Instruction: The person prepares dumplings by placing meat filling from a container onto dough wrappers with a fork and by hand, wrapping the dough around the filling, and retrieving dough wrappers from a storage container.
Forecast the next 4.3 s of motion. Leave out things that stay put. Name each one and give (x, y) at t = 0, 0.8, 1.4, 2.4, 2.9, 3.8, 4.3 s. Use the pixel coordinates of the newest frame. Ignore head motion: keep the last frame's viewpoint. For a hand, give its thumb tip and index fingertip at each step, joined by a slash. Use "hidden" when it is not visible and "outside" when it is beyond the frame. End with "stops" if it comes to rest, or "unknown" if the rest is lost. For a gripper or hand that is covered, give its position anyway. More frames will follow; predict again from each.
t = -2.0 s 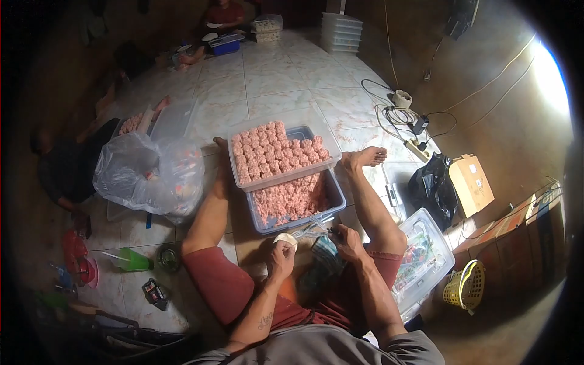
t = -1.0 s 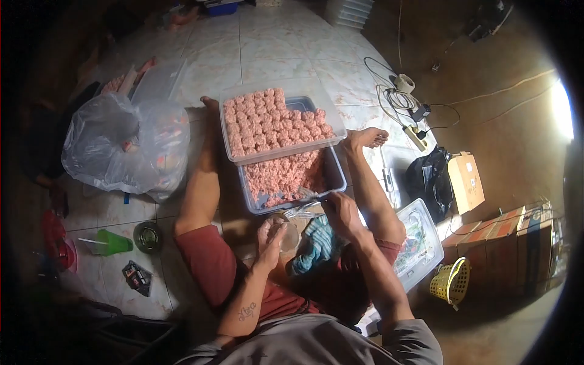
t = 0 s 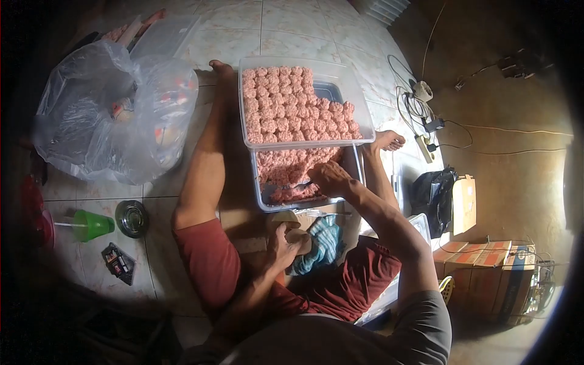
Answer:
metal fork: (305, 185) (351, 187) (314, 214) (327, 212) (318, 215) (349, 194) (315, 238)
round dough wrapper / dumpling: (297, 241) (310, 217) (288, 200) (302, 219) (294, 221) (294, 212) (294, 220)
left hand: (305, 238)/(290, 223) (280, 191)/(311, 196) (257, 174)/(298, 170) (292, 196)/(316, 179) (285, 186)/(312, 194) (272, 176)/(314, 189) (264, 195)/(307, 191)
right hand: (317, 178)/(318, 177) (357, 198)/(350, 188) (334, 234)/(330, 220) (347, 222)/(341, 215) (337, 225)/(329, 222) (357, 209)/(356, 200) (329, 254)/(322, 239)

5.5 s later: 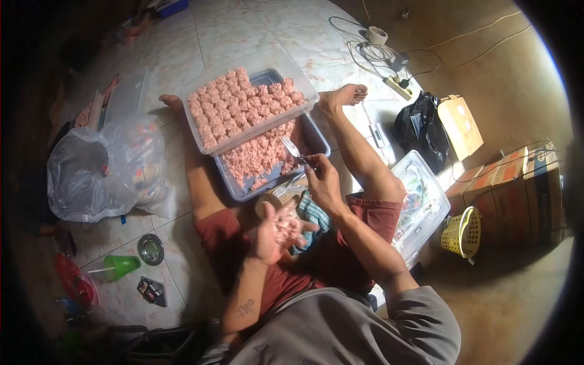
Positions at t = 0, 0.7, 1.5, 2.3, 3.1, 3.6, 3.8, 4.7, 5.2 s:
metal fork: (296, 152) (280, 167) (278, 197) (288, 195) (286, 223) (279, 233) (284, 217) (273, 216) (292, 200)
round dough wrapper / dumpling: (288, 226) (265, 211) (274, 216) (252, 199) (271, 212) (265, 213) (257, 206) (264, 211) (260, 214)
left hand: (260, 201)/(296, 198) (229, 194)/(268, 178) (236, 195)/(264, 182) (268, 205)/(252, 193) (278, 216)/(264, 199) (283, 215)/(266, 202) (276, 211)/(257, 197) (269, 215)/(262, 207) (277, 217)/(266, 209)
right hand: (308, 166)/(308, 161) (302, 177)/(299, 173) (278, 211)/(276, 206) (298, 208)/(290, 203) (292, 227)/(284, 225) (288, 232)/(279, 228) (300, 224)/(290, 218) (296, 218)/(291, 215) (298, 213)/(296, 212)

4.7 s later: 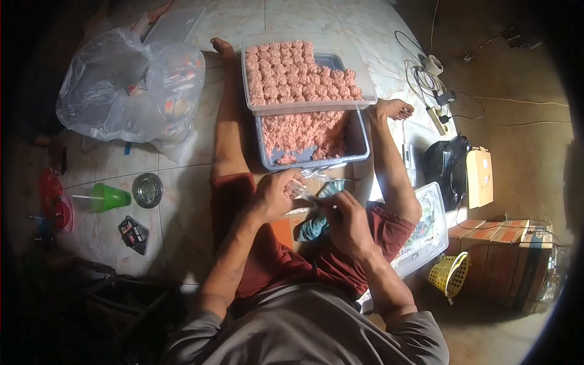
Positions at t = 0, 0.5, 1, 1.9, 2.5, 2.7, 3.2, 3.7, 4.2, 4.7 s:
metal fork: (310, 197) (334, 187) (370, 153) (382, 158) (363, 122) (357, 110) (337, 122) (315, 136) (322, 157) (304, 192)
round dough wrapper / dumpling: (294, 189) (288, 191) (301, 174) (330, 63) (324, 65) stops
round dough wrapper / dumpling: hidden hidden hidden (334, 163) (303, 179) (295, 184) (292, 184) (295, 189) (304, 156) (290, 177)
left hand: (301, 194)/(297, 184) (309, 199)/(300, 187) (319, 182)/(318, 156) (344, 65)/(333, 63) (301, 195)/(305, 182) (296, 193)/(298, 184) (295, 194)/(288, 187) (296, 181)/(294, 179) (255, 144)/(300, 137) (252, 155)/(294, 145)
right hand: (332, 207)/(329, 202) (335, 202)/(333, 200) (377, 173)/(375, 171) (391, 172)/(389, 170) (361, 143)/(359, 137) (348, 131)/(346, 124) (329, 148)/(326, 146) (324, 142)/(320, 139) (335, 168)/(332, 164) (325, 205)/(320, 199)

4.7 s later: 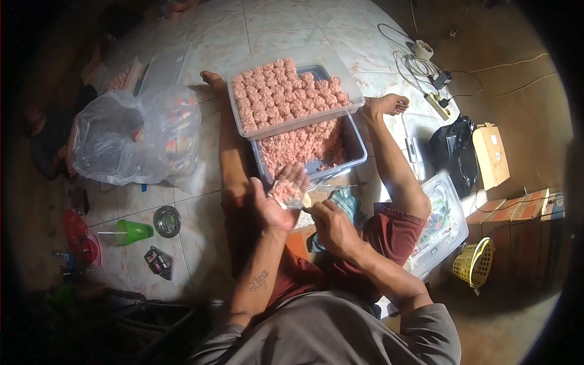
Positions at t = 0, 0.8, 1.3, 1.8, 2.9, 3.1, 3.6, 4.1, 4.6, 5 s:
metal fork: (300, 206) (273, 152) (287, 164) (296, 222) (294, 217) (295, 221) (307, 207) (309, 175) (314, 193) (306, 209)
round dough wrapper / dumpling: (287, 193) (295, 225) (285, 216) (276, 208) (279, 206) (279, 206) (287, 206) (287, 212) (279, 195) (279, 195)
left hand: (249, 178)/(286, 163) (277, 206)/(303, 207) (261, 198)/(292, 192) (248, 190)/(277, 184) (248, 190)/(282, 179) (249, 189)/(279, 183) (265, 193)/(289, 191) (302, 217)/(297, 201) (308, 204)/(294, 195) (312, 203)/(290, 191)
right hand: (322, 215)/(317, 210) (286, 152)/(286, 153) (304, 164)/(301, 161) (313, 225)/(307, 217) (313, 226)/(305, 216) (315, 230)/(309, 220) (323, 216)/(321, 209) (317, 197)/(314, 193) (329, 206)/(324, 201) (314, 217)/(307, 209)

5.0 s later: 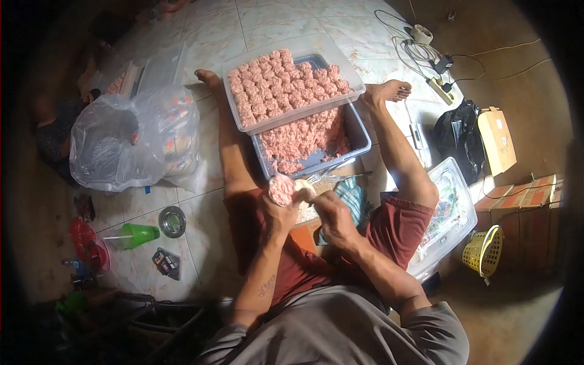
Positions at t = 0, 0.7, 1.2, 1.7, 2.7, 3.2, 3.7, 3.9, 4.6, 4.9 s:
metal fork: (310, 203) (313, 196) (311, 212) (316, 212) (308, 206) (310, 174) (317, 192) (307, 202) (305, 196) (308, 195)
round dough wrapper / dumpling: (281, 190) (280, 197) (288, 197) (278, 198) (284, 196) (278, 204) (291, 197) (293, 198) (291, 193) (286, 191)
left hand: (316, 196)/(293, 185) (305, 201)/(290, 189) (318, 201)/(298, 191) (306, 211)/(290, 193) (306, 202)/(293, 189) (303, 219)/(290, 201) (311, 205)/(299, 188) (313, 208)/(305, 192) (312, 197)/(303, 182) (305, 197)/(294, 190)
right hand: (319, 210)/(311, 202) (323, 213)/(316, 207) (316, 219)/(309, 210) (322, 226)/(313, 222) (336, 214)/(329, 206) (318, 190)/(318, 191) (338, 210)/(334, 203) (335, 210)/(329, 204) stops

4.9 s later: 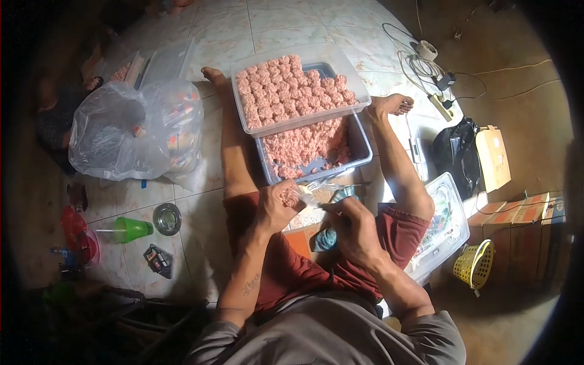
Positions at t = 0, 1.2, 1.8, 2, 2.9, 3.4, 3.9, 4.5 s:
metal fork: (312, 201) (319, 215) (324, 209) (308, 203) hidden hidden hidden (331, 149)
round dough wrapper / dumpling: (289, 196) (289, 202) (294, 204) (296, 199) (316, 104) (322, 72) stops
left hand: (307, 203)/(297, 195) (308, 206)/(299, 199) (310, 213)/(301, 200) (312, 211)/(303, 197) (287, 183)/(302, 172) (273, 195)/(302, 192) (321, 212)/(320, 214) (317, 215)/(310, 202)
right hand: (336, 214)/(331, 208) (332, 224)/(329, 218) (336, 213)/(334, 208) (331, 215)/(329, 210) (336, 93)/(334, 87) (317, 64)/(318, 70) (327, 91)/(326, 91) (342, 136)/(343, 135)

